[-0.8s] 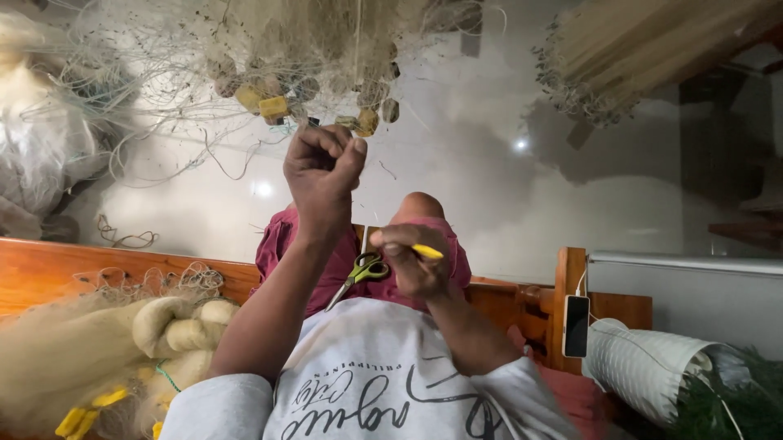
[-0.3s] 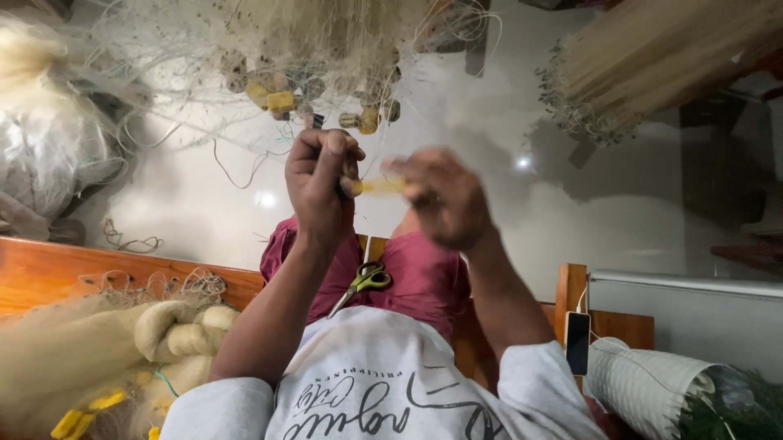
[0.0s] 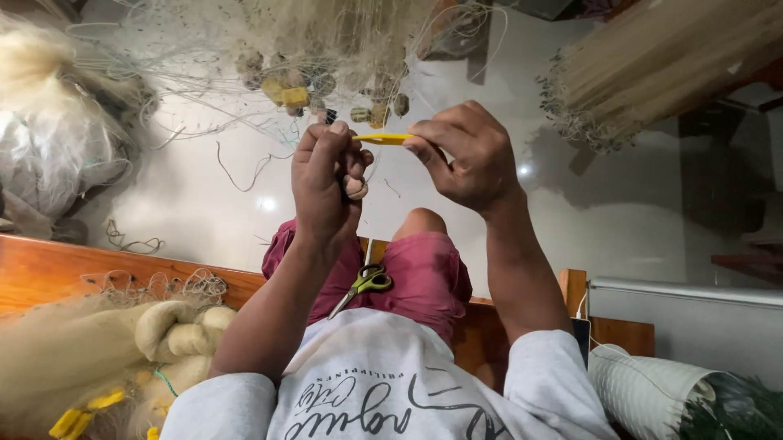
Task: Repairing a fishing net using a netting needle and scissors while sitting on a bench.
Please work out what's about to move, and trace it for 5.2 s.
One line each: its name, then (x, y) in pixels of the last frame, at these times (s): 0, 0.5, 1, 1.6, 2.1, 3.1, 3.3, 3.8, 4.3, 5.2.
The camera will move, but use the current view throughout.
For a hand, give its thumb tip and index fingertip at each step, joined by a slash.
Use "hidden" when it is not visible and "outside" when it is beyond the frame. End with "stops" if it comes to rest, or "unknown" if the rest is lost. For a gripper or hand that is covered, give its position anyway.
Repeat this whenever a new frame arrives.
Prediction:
yellow netting needle: (391, 139) (393, 136) (516, 203) (417, 243) (447, 249) (398, 139) (393, 140) (472, 180) (440, 259) (362, 192)
left hand: (339, 125)/(338, 142) (343, 126)/(345, 146) (370, 144)/(380, 156) (377, 156)/(358, 162) (383, 161)/(362, 157) (368, 126)/(368, 146) (389, 139)/(391, 155) (371, 145)/(374, 153) (393, 153)/(370, 165) (327, 143)/(353, 147)
right hand: (407, 142)/(408, 133) (405, 138)/(408, 124) (501, 208)/(497, 174) (407, 244)/(392, 241) (420, 255)/(411, 233) (403, 152)/(412, 114) (391, 152)/(401, 127) (468, 200)/(452, 189) (402, 249)/(391, 242) (383, 239)/(405, 188)

